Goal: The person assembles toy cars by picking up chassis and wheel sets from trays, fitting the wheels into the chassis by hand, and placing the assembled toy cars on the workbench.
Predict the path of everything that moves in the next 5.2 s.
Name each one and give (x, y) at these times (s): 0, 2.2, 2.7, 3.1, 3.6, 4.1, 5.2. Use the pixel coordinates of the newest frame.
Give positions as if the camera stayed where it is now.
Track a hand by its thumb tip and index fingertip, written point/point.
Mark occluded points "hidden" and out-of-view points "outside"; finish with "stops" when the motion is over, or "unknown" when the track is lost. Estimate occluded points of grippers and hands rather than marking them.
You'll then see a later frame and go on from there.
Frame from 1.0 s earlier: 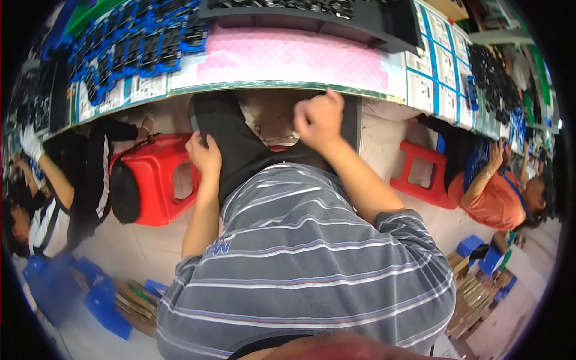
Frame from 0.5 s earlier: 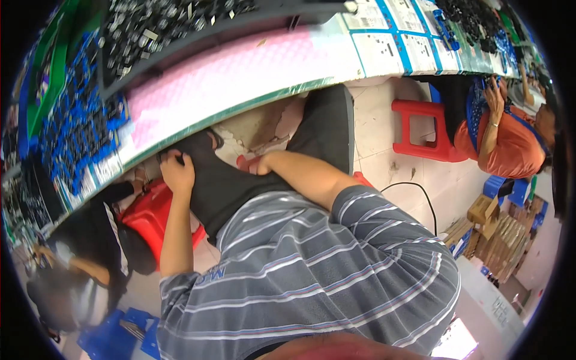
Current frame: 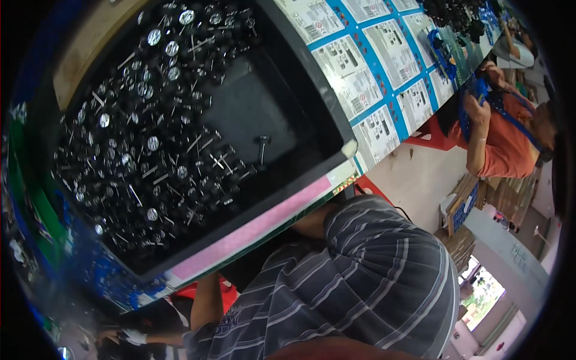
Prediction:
blue toy car chassis: (441, 52) (231, 166) (226, 174) (232, 159) (238, 154) (236, 160) (230, 162)
black wheel set on axle: hidden hidden hidden hidden (237, 270) (222, 260) (215, 260)
left hand: (214, 226)/(202, 218) (252, 264)/(232, 241) (249, 268)/(228, 241) (252, 259)/(231, 231) (267, 249)/(258, 238) (260, 267)/(239, 237) (250, 260)/(235, 249)
right hand: (261, 222)/(256, 214) (196, 83)/(196, 67) (210, 112)/(220, 85) (261, 192)/(271, 181) (247, 272)/(236, 261) (271, 254)/(259, 243) (258, 225)/(253, 206)

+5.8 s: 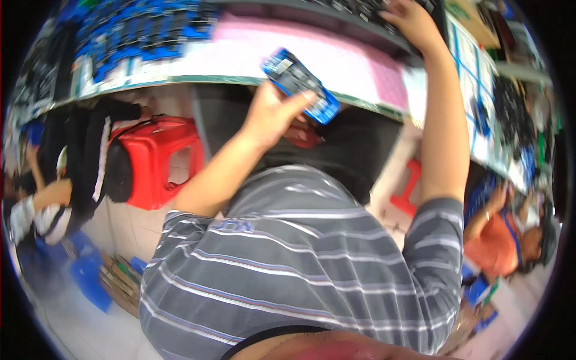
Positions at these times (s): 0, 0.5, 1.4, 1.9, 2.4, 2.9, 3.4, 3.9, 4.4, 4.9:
blue toy car chassis: (300, 85) (308, 89) (298, 81) (241, 79) (80, 87) hidden hidden hidden hidden hidden
blue toy car chassis: (480, 117) (480, 117) (480, 117) (480, 117) (480, 117) (480, 117) (483, 116) (298, 74) (279, 68) (294, 73)
black wheel set on axle: (284, 67) (294, 70) (278, 68) (219, 68) (72, 83) hidden hidden hidden hidden hidden
black wheel set on axle: hidden (429, 17) (319, 94) (265, 91) (87, 93) hidden hidden hidden hidden hidden
left hand: (316, 95)/(310, 85) (323, 97)/(313, 74) (306, 87)/(303, 75) (244, 86)/(234, 66) (76, 89)/(78, 88) (69, 85)/(63, 89) (223, 77)/(223, 72) (313, 85)/(323, 78) (296, 75)/(299, 73) (307, 80)/(310, 77)
right hand: (390, 14)/(393, 6) (433, 11)/(433, 4) (310, 110)/(333, 86) (382, 64)/(390, 61) (411, 64)/(407, 72) (465, 92)/(467, 96) (475, 125)/(489, 123) (425, 59)/(434, 48) (422, 19)/(420, 16) (347, 114)/(362, 86)

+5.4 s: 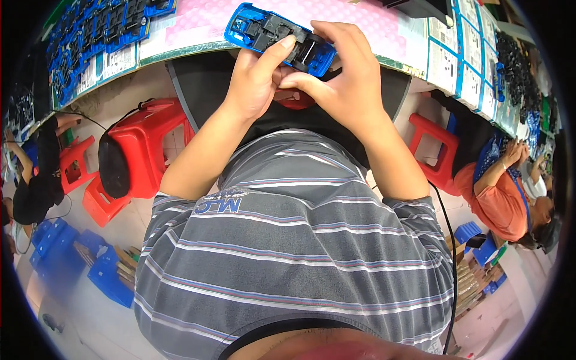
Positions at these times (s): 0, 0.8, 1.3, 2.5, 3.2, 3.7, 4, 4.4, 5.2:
blue toy car chassis: (281, 40) (278, 52) (281, 45) (255, 48) (60, 119) (64, 96) (59, 100) hidden hidden
black wheel set on axle: (308, 52) (304, 66) (306, 62) (291, 63) (68, 120) hidden hidden hidden hidden
black wheel set on axle: hidden hidden hidden (246, 35) (51, 118) hidden hidden hidden hidden
left hand: (287, 38)/(294, 33) (294, 50)/(300, 53) (293, 45)/(299, 48) (285, 55)/(283, 50) (56, 117)/(58, 117) (59, 92)/(64, 98) (53, 103)/(57, 108) (57, 88)/(59, 92) (109, 93)/(107, 93)
right hand: (293, 76)/(321, 29) (321, 71)/(316, 56) outside (328, 4)/outside (364, 7)/(366, 5) (363, 11)/(363, 8) (361, 8)/(363, 6) (363, 11)/(364, 7) (500, 89)/(512, 96)

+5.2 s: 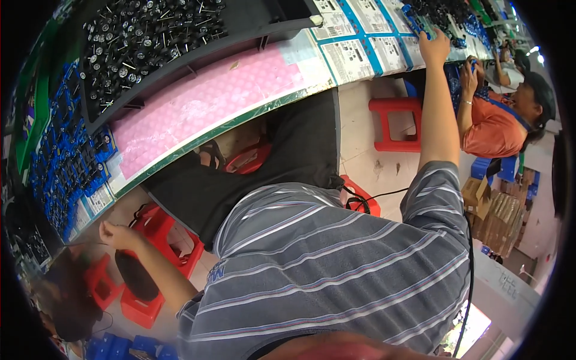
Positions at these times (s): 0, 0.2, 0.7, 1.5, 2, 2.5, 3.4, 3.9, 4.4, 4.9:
blue toy car chassis: (417, 22) (421, 22) (283, 83) (217, 153) (207, 143) (202, 138) (198, 151) (208, 146) (198, 158) (155, 197)
black wheel set on axle: hidden hidden hidden hidden hidden (230, 129) (217, 144) (235, 138) (201, 172) (175, 201)
black wheel set on axle: hidden hidden hidden hidden hidden hidden hidden (233, 112) (191, 159) (141, 184)
left hand: (105, 221)/(104, 220) (123, 198)/(120, 196) (239, 133)/(239, 105) (220, 146)/(221, 132) (212, 137)/(216, 128) (212, 130)/(216, 124) (197, 150)/(196, 133) (224, 143)/(223, 138) (235, 157)/(225, 140) (146, 198)/(147, 173)
right hand: (423, 30)/(438, 27) (413, 28)/(431, 26) (305, 113)/(319, 63) outside outside (240, 142)/(237, 118) outside (239, 140)/(233, 109) (203, 176)/(182, 142) (245, 66)/(246, 60)

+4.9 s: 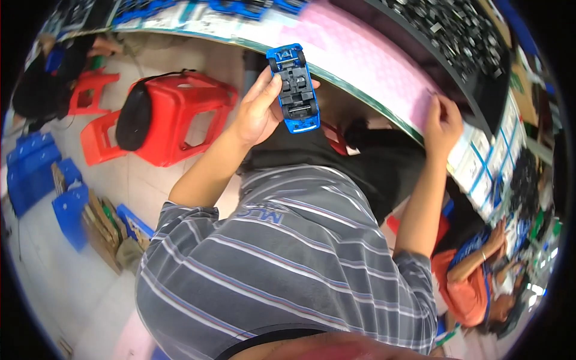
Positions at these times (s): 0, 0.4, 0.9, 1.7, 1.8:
blue toy car chassis: (294, 88) (158, 47) (107, 15) (116, 11) (116, 11)
black wheel set on axle: (299, 110) (170, 60) hidden hidden hidden
black wheel set on axle: (287, 61) (146, 33) hidden hidden hidden
left hand: (282, 77)/(297, 61) (150, 43)/(161, 34) (102, 12)/(101, 12) (117, 27)/(115, 29) (130, 34)/(127, 35)

